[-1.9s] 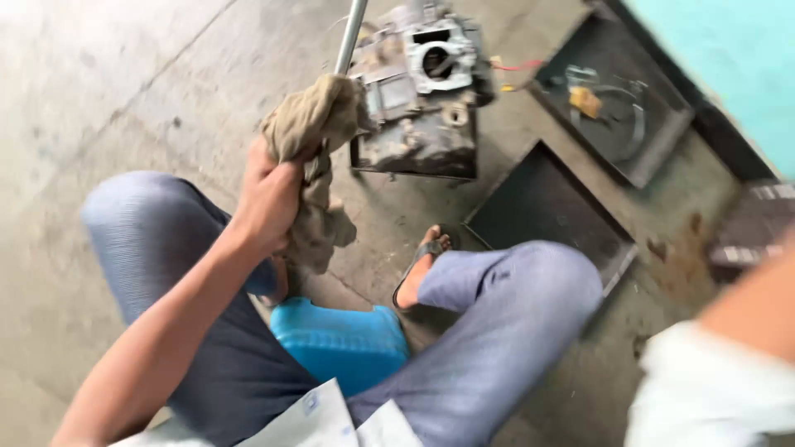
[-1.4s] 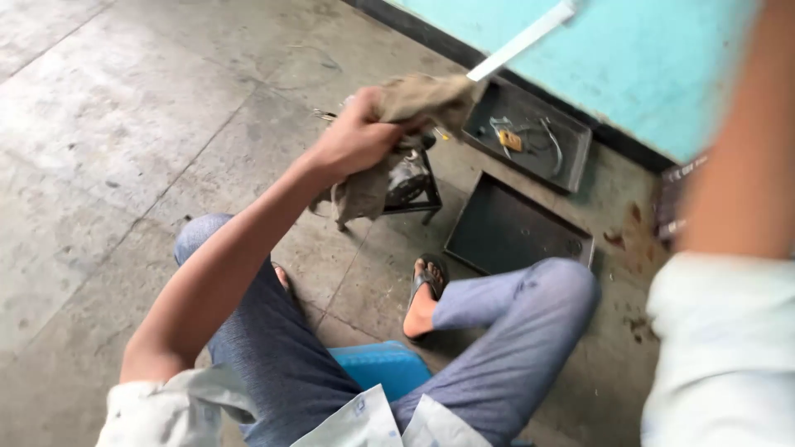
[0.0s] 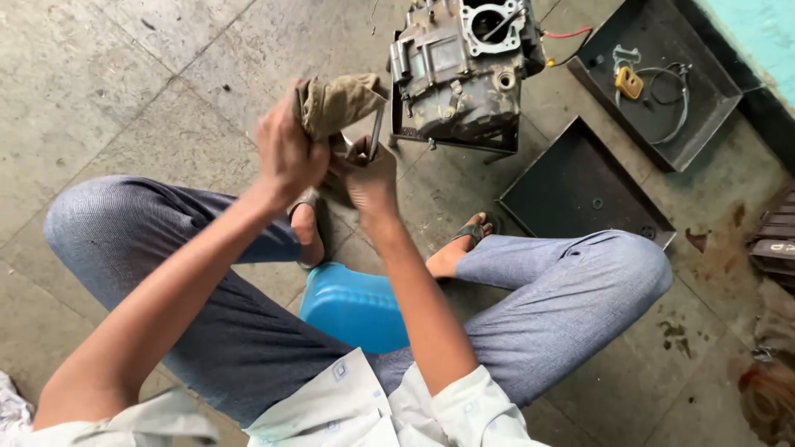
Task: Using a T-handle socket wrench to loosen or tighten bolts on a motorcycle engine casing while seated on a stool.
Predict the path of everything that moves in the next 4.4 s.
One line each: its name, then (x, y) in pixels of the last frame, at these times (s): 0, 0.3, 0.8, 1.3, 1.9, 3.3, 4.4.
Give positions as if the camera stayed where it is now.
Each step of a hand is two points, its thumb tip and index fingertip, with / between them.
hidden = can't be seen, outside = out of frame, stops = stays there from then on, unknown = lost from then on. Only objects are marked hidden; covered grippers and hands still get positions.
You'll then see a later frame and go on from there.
steel T-handle socket wrench: (375, 134) (411, 190) (411, 192) (424, 190) (419, 189) (409, 184) (421, 181)
dirty khaki rag: (335, 114) (222, 113) (244, 158) stops
left hand: (310, 116)/(307, 81) (263, 118)/(246, 71) (401, 157)/(407, 158) (420, 166)/(422, 158) (417, 172)/(420, 162) (464, 234)/(455, 237) (402, 224)/(384, 229)
right hand: (333, 156)/(349, 166) (398, 207)/(392, 233) (435, 226)/(428, 215) (432, 233)/(431, 220) (430, 235)/(425, 224) (416, 230)/(406, 215) (425, 230)/(434, 199)

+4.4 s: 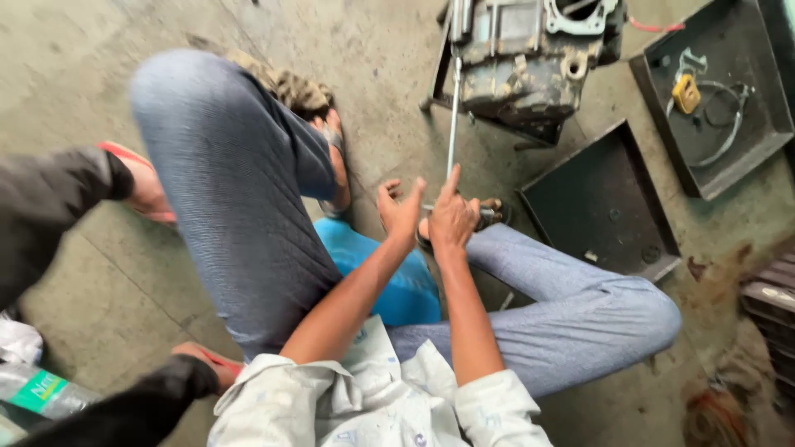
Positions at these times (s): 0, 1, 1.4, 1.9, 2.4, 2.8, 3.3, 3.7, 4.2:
left hand: (419, 180)/(397, 180) (450, 150)/(450, 155) (447, 155)/(450, 162) (447, 151)/(449, 161) (446, 142)/(453, 157) (448, 139)/(455, 156) (448, 136)/(458, 153) (444, 131)/(455, 150) (438, 128)/(454, 146)
right hand: (442, 192)/(460, 162) (449, 211)/(472, 197) (431, 205)/(445, 182) (439, 214)/(434, 209) (450, 212)/(479, 192) (436, 207)/(441, 193) (454, 217)/(462, 211) (407, 210)/(412, 202) (452, 222)/(454, 205)

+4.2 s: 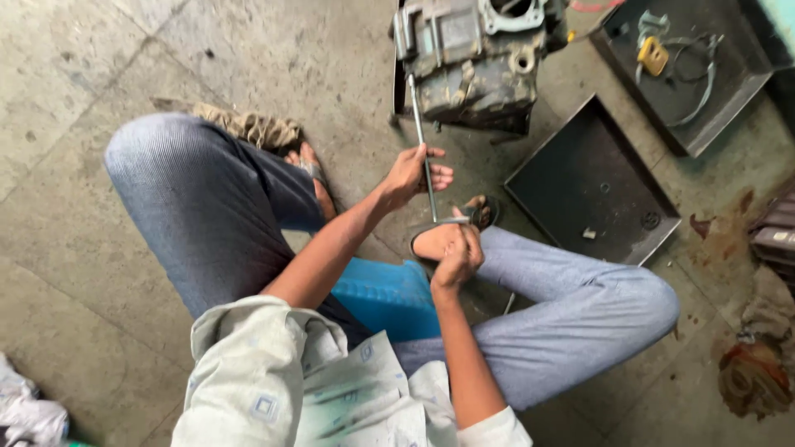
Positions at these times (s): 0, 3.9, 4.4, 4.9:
steel T-handle socket wrench: (424, 151) (404, 156) (416, 124) (412, 158)
right hand: (456, 232)/(454, 215) (436, 203)/(429, 197) (441, 180)/(432, 170) (442, 203)/(434, 195)

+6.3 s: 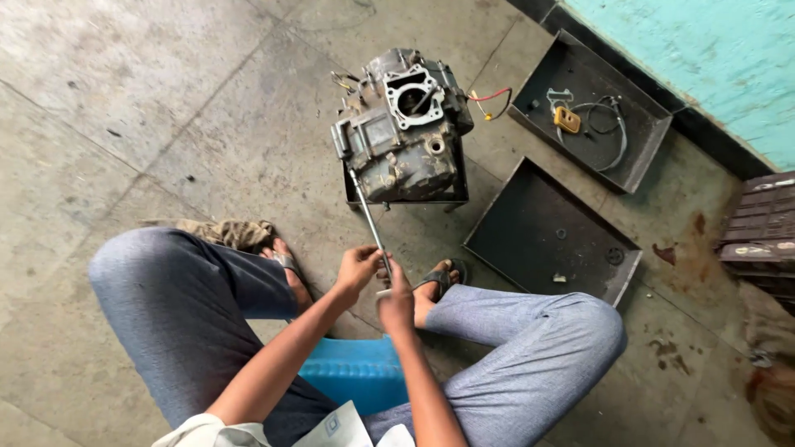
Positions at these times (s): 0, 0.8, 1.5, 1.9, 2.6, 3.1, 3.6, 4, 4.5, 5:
left hand: (381, 252)/(386, 251) (381, 250)/(391, 253) (376, 239)/(389, 245) (373, 231)/(392, 237) (377, 226)/(401, 229) (396, 247)/(402, 252) (395, 242)/(405, 242) (391, 240)/(402, 239) (386, 235)/(399, 235) (392, 241)/(404, 248)
right hand: (387, 288)/(387, 257) (388, 314)/(376, 308) (415, 307)/(414, 306) (383, 310)/(378, 302) (409, 303)/(409, 287) (397, 293)/(388, 271) (403, 315)/(393, 321) (418, 294)/(418, 283) (405, 291)/(410, 275) (412, 299)/(454, 290)

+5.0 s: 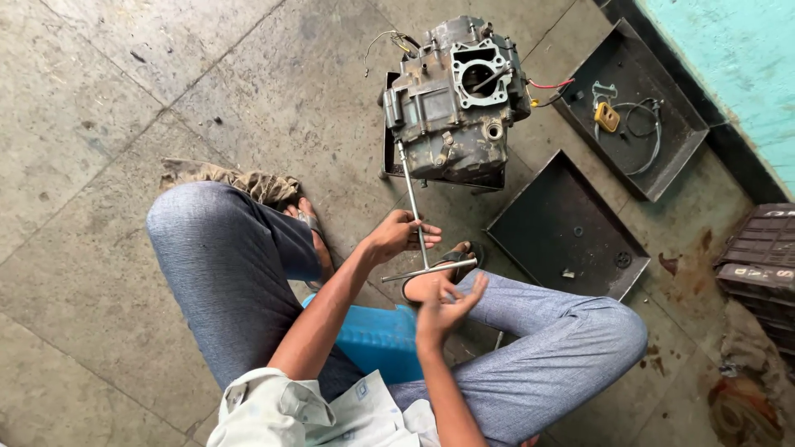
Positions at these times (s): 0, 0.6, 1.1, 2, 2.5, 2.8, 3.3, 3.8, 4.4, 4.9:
left hand: (419, 217)/(429, 225) (415, 210)/(428, 213) (413, 209)/(424, 211) (407, 201)/(424, 203) (405, 200)/(419, 202) (409, 204)/(419, 203) (419, 209)/(422, 208) (418, 206)/(423, 207) (420, 206)/(421, 200) (417, 205)/(420, 199)
right hand: (440, 281)/(484, 278) (431, 276)/(428, 271) (413, 282)/(408, 273) (441, 279)/(451, 256) (427, 280)/(422, 271) (430, 265)/(429, 251) (410, 288)/(416, 265) (407, 286)/(398, 271) (411, 283)/(403, 268) (413, 287)/(404, 282)

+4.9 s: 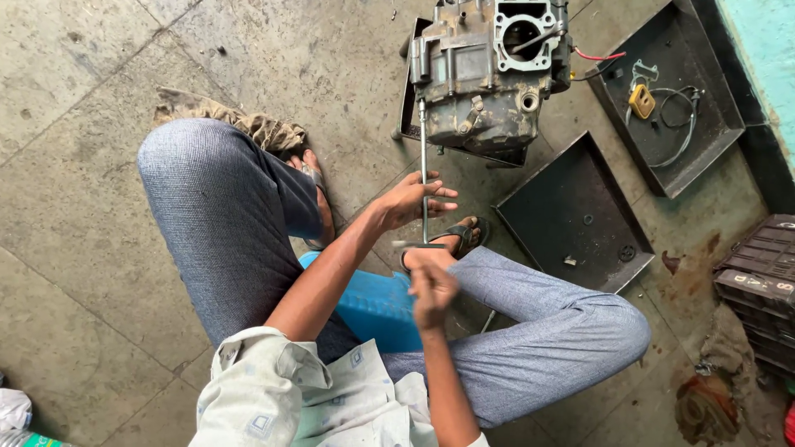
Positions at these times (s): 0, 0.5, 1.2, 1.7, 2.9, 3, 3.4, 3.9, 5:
right hand: (419, 269)/(410, 262) (420, 271)/(425, 237) (435, 256)/(437, 239) (437, 264)/(447, 240) (411, 278)/(413, 285) (388, 280)/(383, 257) (410, 282)/(407, 274) (406, 278)/(409, 283) (414, 271)/(421, 251)

